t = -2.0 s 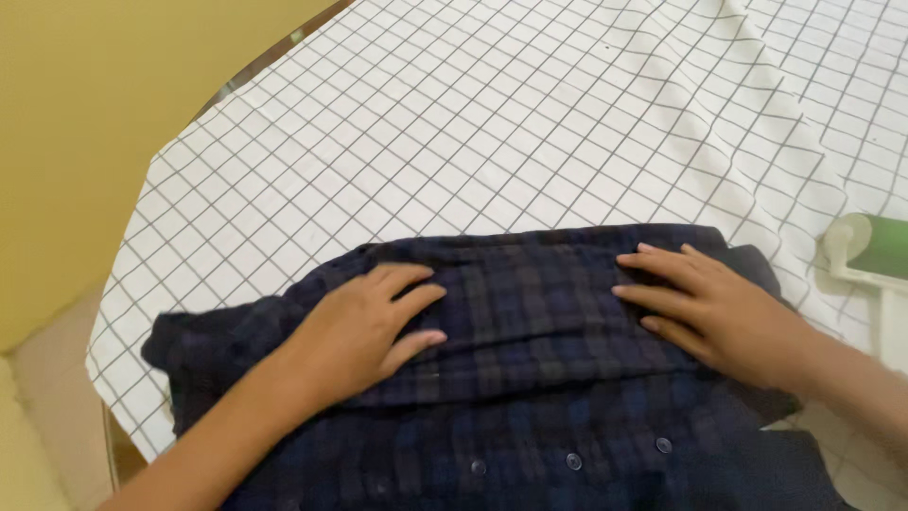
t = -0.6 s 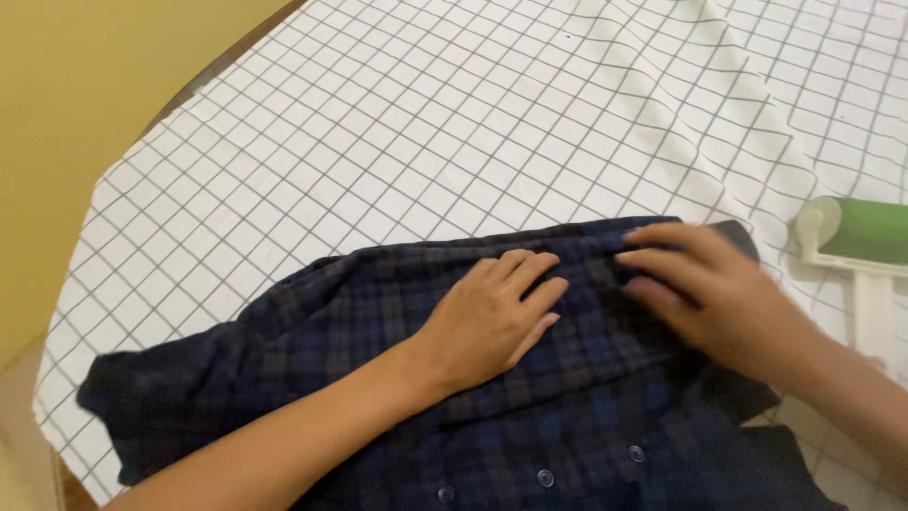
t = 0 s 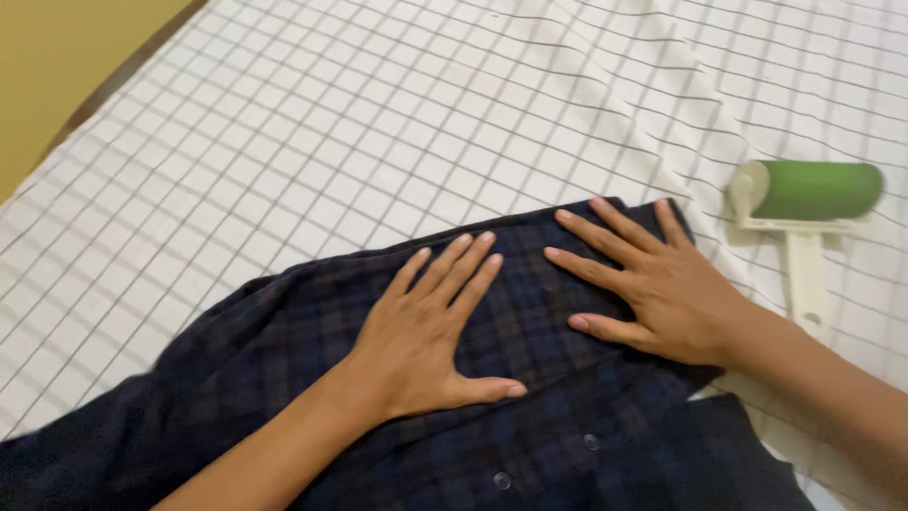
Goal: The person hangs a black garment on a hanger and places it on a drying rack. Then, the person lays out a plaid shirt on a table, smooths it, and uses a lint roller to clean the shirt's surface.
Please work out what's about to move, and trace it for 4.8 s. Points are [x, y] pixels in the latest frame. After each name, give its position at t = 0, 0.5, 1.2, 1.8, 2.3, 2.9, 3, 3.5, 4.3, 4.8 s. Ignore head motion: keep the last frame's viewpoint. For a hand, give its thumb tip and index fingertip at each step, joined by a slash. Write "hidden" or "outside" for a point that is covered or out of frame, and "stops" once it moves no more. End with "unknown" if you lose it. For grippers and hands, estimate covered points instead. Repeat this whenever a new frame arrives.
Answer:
green lint roller with white handle: [804, 210] [804, 210] [697, 238] [594, 304] [584, 298] [598, 286] [595, 274] [602, 267] [614, 255] [621, 257]
left hand: [517, 394]/[489, 255] [488, 373]/[462, 250] [493, 356]/[465, 252] [502, 380]/[459, 249] [501, 382]/[459, 251] [499, 396]/[460, 253] [499, 397]/[461, 253] [500, 386]/[461, 250] [499, 401]/[462, 253] [496, 362]/[445, 260]
right hand: [576, 327]/[547, 252] [741, 261]/[767, 220] [774, 216]/[768, 241] [661, 337]/[643, 319] [657, 359]/[652, 330] [668, 365]/[669, 339] [672, 371]/[670, 340] [675, 324]/[672, 310] [670, 306]/[652, 299] [686, 300]/[670, 285]

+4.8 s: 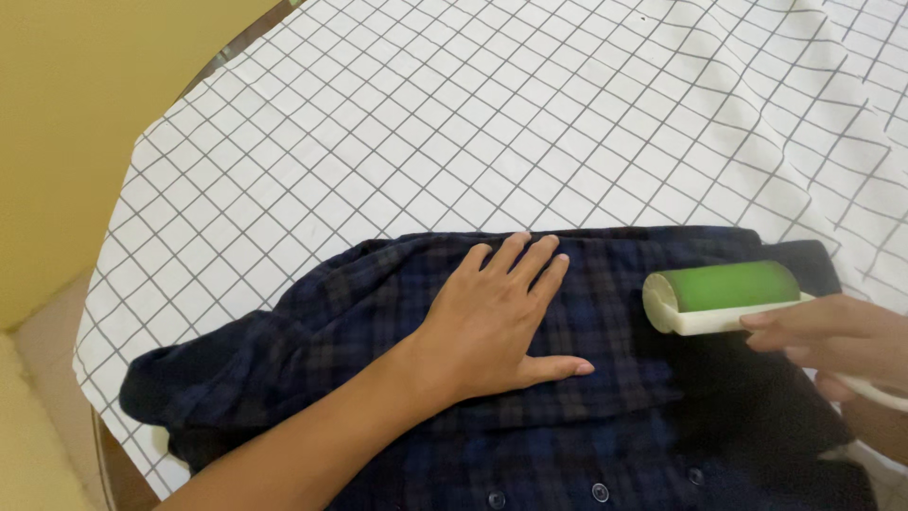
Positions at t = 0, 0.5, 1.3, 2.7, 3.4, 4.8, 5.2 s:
green lint roller with white handle: [724, 301] [718, 280] [710, 256] [721, 287] [731, 321] [724, 272] [747, 299]
right hand: [788, 363]/[775, 343] [779, 344]/[769, 323] [769, 341]/[765, 318] [764, 357]/[752, 336] [808, 355]/[789, 351] [767, 376]/[753, 340] [806, 355]/[790, 331]

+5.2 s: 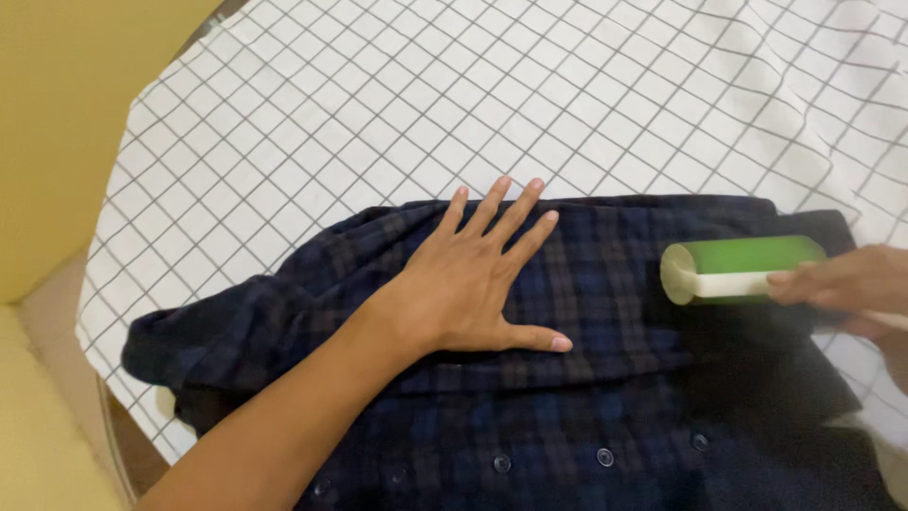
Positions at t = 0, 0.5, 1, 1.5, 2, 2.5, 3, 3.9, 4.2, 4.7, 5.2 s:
green lint roller with white handle: [743, 273] [670, 342] [652, 243] [675, 318] [662, 274] [677, 320] [670, 295] [682, 319] [675, 314] [673, 282] [608, 267]
right hand: [802, 329]/[786, 305] [732, 412]/[716, 376] [682, 362]/[671, 324] [748, 388]/[751, 367] [711, 376]/[688, 343] [738, 399]/[723, 376] [724, 405]/[699, 370] [714, 402]/[719, 381] [684, 404]/[685, 377] [661, 400]/[660, 369] [639, 393]/[648, 365]

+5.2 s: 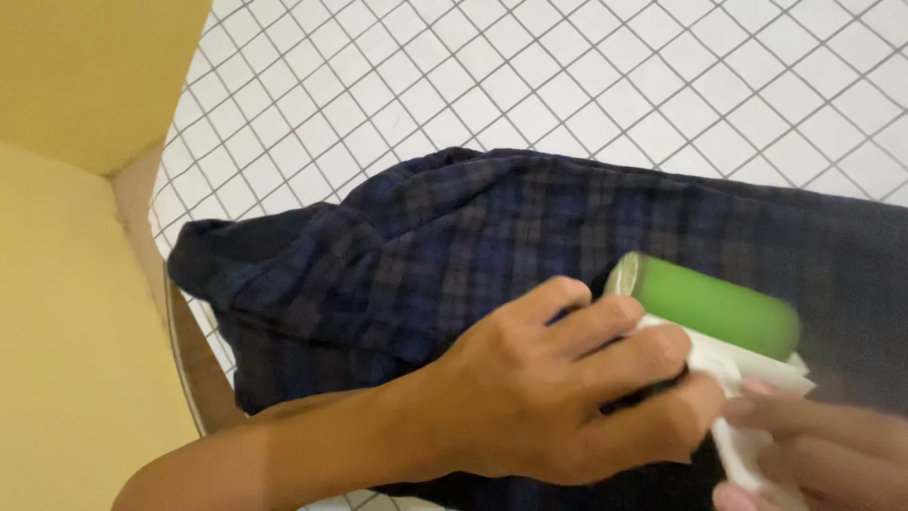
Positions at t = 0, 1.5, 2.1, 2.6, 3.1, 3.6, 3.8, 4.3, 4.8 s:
green lint roller with white handle: [709, 326] [606, 227] [602, 226] [573, 296] [597, 214] [571, 288] [589, 228] [581, 262] [569, 325]
left hand: [672, 430]/[697, 370] [603, 425]/[594, 306] [596, 422]/[589, 305] [569, 457]/[570, 356] [570, 410]/[577, 304] [573, 461]/[565, 357] [582, 431]/[578, 311] [583, 453]/[576, 337] [572, 461]/[567, 378]
right hand: [700, 468]/[721, 439] [732, 391]/[702, 317] [724, 392]/[696, 316] [727, 388]/[694, 317] [726, 385]/[689, 315] [723, 384]/[689, 314] [723, 381]/[690, 314] [718, 374]/[694, 318] [656, 258]/[627, 223]

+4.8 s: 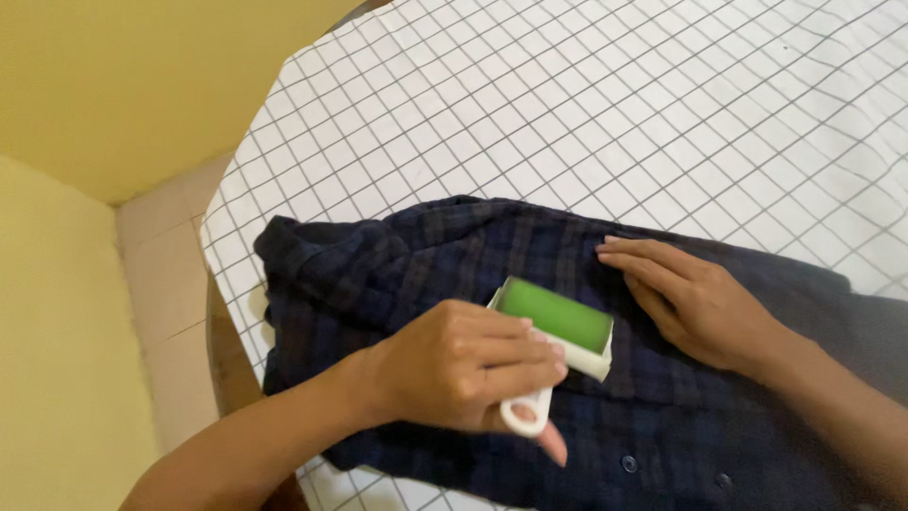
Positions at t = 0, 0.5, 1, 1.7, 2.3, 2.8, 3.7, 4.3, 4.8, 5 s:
green lint roller with white handle: [553, 328] [545, 322] [562, 292] [560, 282] [556, 296] [544, 334] [548, 316] [540, 307] [536, 271] [539, 281]
left hand: [551, 446]/[550, 372] [535, 436]/[538, 365] [534, 428]/[549, 353] [537, 403]/[550, 338] [535, 398]/[545, 344] [549, 433]/[523, 392] [542, 394]/[518, 379] [541, 402]/[537, 369] [526, 352]/[534, 324] [543, 339]/[529, 335]
right hand: [625, 286]/[602, 254] [627, 298]/[598, 250] [621, 298]/[602, 240] [617, 307]/[595, 252] [623, 302]/[599, 245] [633, 293]/[610, 240] [634, 291]/[610, 241] [633, 290]/[610, 240] [634, 293]/[613, 241] [629, 307]/[619, 256]

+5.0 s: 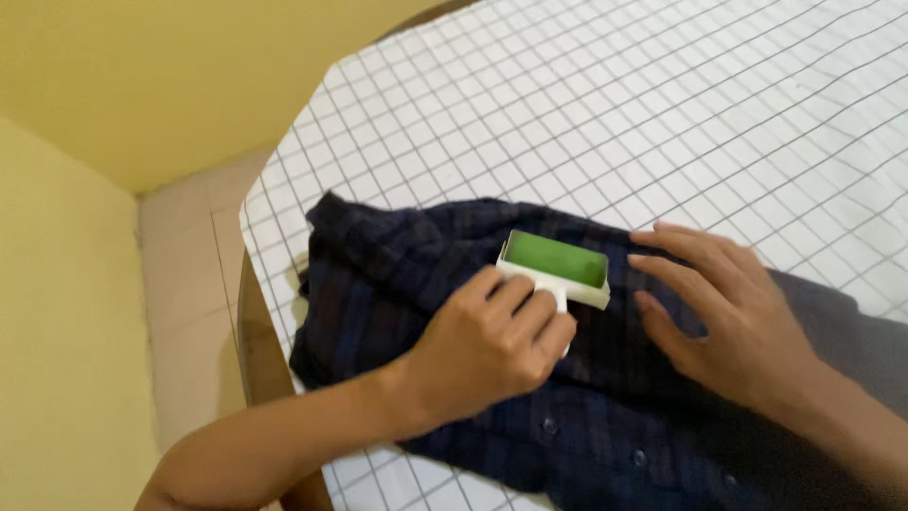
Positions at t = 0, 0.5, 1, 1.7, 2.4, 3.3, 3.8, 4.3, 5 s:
green lint roller with white handle: [553, 271] [548, 263] [556, 268] [549, 273] [532, 271] [517, 261] [522, 265] [545, 285] [524, 265]
dark blue plaid shirt: [610, 372] [610, 372] [581, 379] [554, 357] [560, 362] stops
left hand: [552, 326]/[538, 321] [543, 339]/[519, 276] [433, 314]/[419, 278] [491, 220]/[490, 214] [450, 248]/[461, 206] [444, 242]/[459, 209] [448, 244]/[459, 212] stops
right hand: [636, 307]/[630, 257] [565, 309]/[544, 272] [563, 322]/[547, 308] [555, 337]/[543, 322] [581, 318]/[563, 302] [582, 287]/[568, 296] [583, 288]/[571, 300] [606, 288]/[597, 307] [587, 278]/[573, 291]

